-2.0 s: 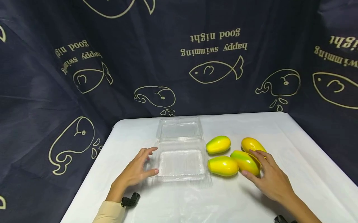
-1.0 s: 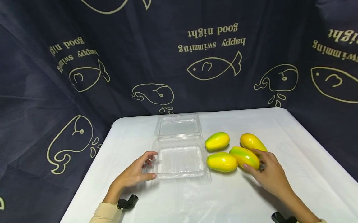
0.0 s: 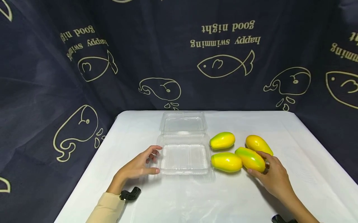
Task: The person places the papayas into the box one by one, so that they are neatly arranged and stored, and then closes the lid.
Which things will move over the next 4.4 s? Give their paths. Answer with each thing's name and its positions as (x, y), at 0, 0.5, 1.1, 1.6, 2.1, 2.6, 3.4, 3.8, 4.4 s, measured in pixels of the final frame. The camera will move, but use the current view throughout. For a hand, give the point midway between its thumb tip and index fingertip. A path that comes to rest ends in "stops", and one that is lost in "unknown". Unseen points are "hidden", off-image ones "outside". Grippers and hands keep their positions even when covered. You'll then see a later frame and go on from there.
yellow-green papaya: (250, 159) (254, 160) (251, 155) (236, 144) (214, 140) (199, 138) (180, 140) (177, 144) (175, 158)
right hand: (254, 162) (258, 162) (256, 157) (241, 147) (219, 142) (204, 140) (184, 141) (181, 146) (179, 158)

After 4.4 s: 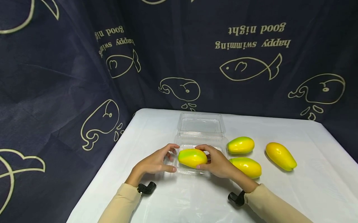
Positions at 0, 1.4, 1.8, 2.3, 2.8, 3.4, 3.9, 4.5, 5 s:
right hand: (196, 158) (198, 154) (204, 149) (217, 140) (232, 144) (243, 155) (245, 163) (246, 165) (244, 166)

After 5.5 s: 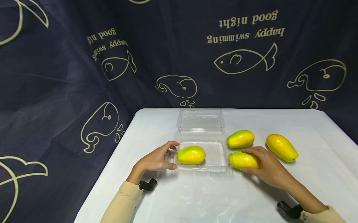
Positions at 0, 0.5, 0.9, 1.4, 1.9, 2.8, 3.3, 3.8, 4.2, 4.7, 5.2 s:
yellow-green papaya: (244, 161) (245, 161) (249, 159) (251, 154) (249, 147) (222, 137) (211, 135) (201, 135) (197, 135) (193, 138) (192, 139)
right hand: (243, 161) (245, 161) (249, 159) (252, 155) (250, 147) (223, 138) (212, 134) (202, 134) (198, 134) (193, 136) (192, 138)

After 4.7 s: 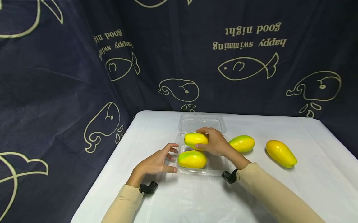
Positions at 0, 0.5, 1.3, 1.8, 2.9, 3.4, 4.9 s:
right hand: (196, 139) (195, 141) (193, 142) (193, 142) (196, 140) (203, 132) (240, 132)

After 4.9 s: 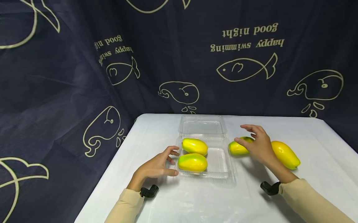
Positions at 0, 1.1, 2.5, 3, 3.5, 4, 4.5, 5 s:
yellow-green papaya: (241, 146) (242, 146) (241, 146) (246, 140) (246, 135) (240, 131) (230, 132) (218, 137)
right hand: (240, 133) (240, 146) (242, 146) (247, 141) (247, 136) (241, 132) (231, 132) (219, 137)

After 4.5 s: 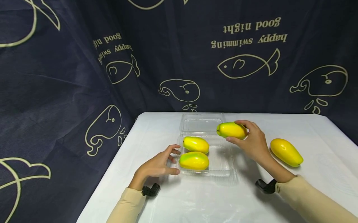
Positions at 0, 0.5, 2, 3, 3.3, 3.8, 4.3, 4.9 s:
yellow-green papaya: (232, 131) (220, 136) (216, 143) stops
right hand: (233, 131) (221, 135) (217, 144) (216, 145) (216, 146) (218, 144) (227, 142) (242, 140)

